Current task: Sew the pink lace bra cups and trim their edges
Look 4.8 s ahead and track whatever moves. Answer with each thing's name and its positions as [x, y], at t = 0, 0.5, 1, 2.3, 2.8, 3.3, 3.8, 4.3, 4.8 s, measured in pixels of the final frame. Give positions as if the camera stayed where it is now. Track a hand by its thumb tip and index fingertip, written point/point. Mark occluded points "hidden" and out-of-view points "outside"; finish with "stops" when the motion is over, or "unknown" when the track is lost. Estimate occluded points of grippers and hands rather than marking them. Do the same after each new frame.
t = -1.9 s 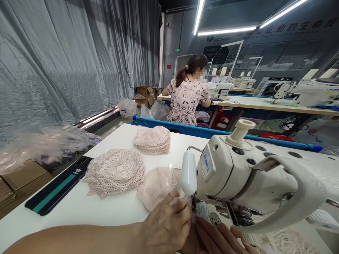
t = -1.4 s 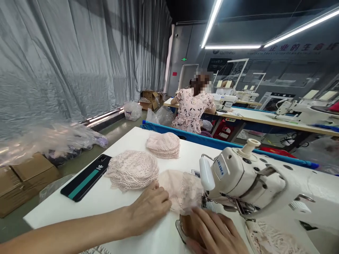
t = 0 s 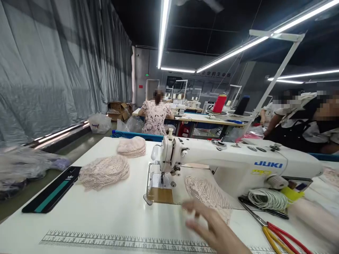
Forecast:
pink lace bra cup: [207, 194] [196, 218] hidden outside outside outside outside outside outside
right hand: [185, 223]/[183, 215] [202, 207]/[203, 217] unknown

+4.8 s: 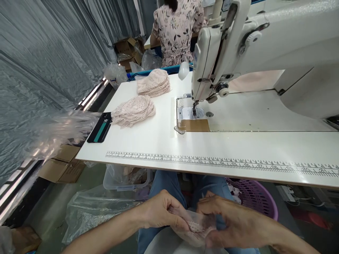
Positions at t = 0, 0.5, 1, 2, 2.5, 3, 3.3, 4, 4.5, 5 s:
pink lace bra cup: [194, 226] [193, 231] [196, 230] [194, 227] [189, 224] [189, 228] [187, 235] [192, 229] [192, 233] [191, 232]
pink lace bra cup: [196, 228] [195, 232] [198, 231] [196, 228] [190, 225] [191, 229] [189, 236] [193, 231] [194, 235] [193, 234]
left hand: [192, 232]/[193, 223] [192, 237]/[194, 224] [191, 243]/[193, 223] [190, 229]/[193, 222] [186, 225]/[185, 223] [181, 228]/[181, 225] [179, 248]/[186, 230] [187, 235]/[183, 230] [187, 238]/[187, 231] [186, 233]/[185, 228]
right hand: [205, 236]/[207, 236] [203, 231]/[210, 237] [206, 231]/[213, 237] [201, 227]/[209, 234] [205, 228]/[210, 230] [204, 230]/[208, 233] [201, 237]/[201, 244] [208, 241]/[206, 239] [203, 236]/[205, 239] [203, 240]/[205, 242]

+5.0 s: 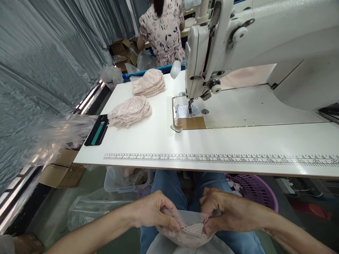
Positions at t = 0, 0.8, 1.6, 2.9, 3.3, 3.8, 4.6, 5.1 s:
pink lace bra cup: [191, 230] [191, 227] [193, 227] [179, 190] [188, 204] [187, 212] [192, 218] [193, 223]
pink lace bra cup: [193, 231] [192, 229] [194, 228] [181, 192] [191, 205] [188, 213] [194, 219] [195, 223]
left hand: [185, 231]/[184, 226] [196, 235]/[194, 230] [190, 242]/[187, 230] [184, 184]/[180, 183] [175, 203]/[172, 179] [186, 201]/[179, 216] [193, 216]/[192, 221] [194, 230]/[192, 224]
right hand: [202, 237]/[204, 238] [193, 237]/[205, 237] [199, 230]/[208, 235] [178, 200]/[178, 185] [192, 200]/[182, 203] [192, 213]/[199, 217] [194, 215]/[198, 221] [199, 231]/[205, 235]

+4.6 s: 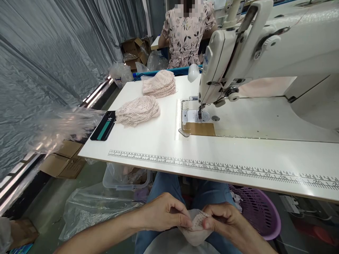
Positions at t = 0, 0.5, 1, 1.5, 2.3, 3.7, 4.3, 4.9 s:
pink lace bra cup: [196, 227] [197, 233] [197, 236] [199, 234] [200, 238] [194, 236] [195, 232] [196, 223]
pink lace bra cup: [197, 228] [198, 233] [198, 237] [200, 236] [201, 239] [196, 237] [196, 233] [198, 224]
left hand: [197, 226]/[195, 230] [198, 240]/[195, 233] [194, 240]/[194, 235] [195, 246]/[198, 235] [198, 241]/[198, 239] [184, 234]/[187, 232] [189, 239]/[192, 235] [192, 233]/[191, 225]
right hand: [198, 225]/[201, 231] [202, 241]/[208, 247] [201, 236]/[215, 237] [203, 226]/[220, 229] [204, 247]/[212, 247] [208, 233]/[214, 241] [201, 238]/[207, 242] [201, 227]/[210, 231]

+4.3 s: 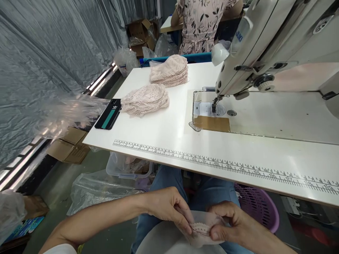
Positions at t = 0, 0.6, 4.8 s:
pink lace bra cup: [202, 229] [208, 217] hidden
pink lace bra cup: [203, 230] [209, 218] hidden
left hand: [198, 237]/[198, 231] [199, 229]/[196, 221] unknown
right hand: [209, 236]/[214, 239] [209, 225]/[217, 229] unknown

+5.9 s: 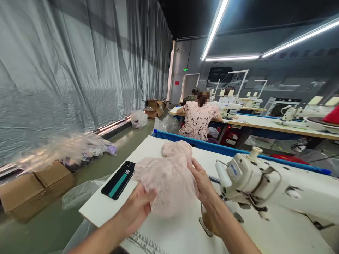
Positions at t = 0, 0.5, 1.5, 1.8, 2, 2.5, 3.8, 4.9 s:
pink lace bra cup: [171, 186] [177, 150] stops
pink lace bra cup: [173, 189] [177, 151] stops
pink lace bra cup: [144, 169] [144, 169] [158, 175] [158, 177] [159, 177] [160, 178] outside outside
left hand: [158, 188]/[159, 174] [171, 138]/[170, 136] [164, 172]/[166, 176] [162, 172]/[165, 173] [159, 173]/[165, 174] [161, 186]/[164, 189] outside outside
right hand: [185, 159]/[180, 158] [188, 141]/[190, 141] [173, 181]/[170, 178] [170, 185]/[167, 182] [168, 187]/[166, 184] [169, 186]/[166, 184] outside unknown

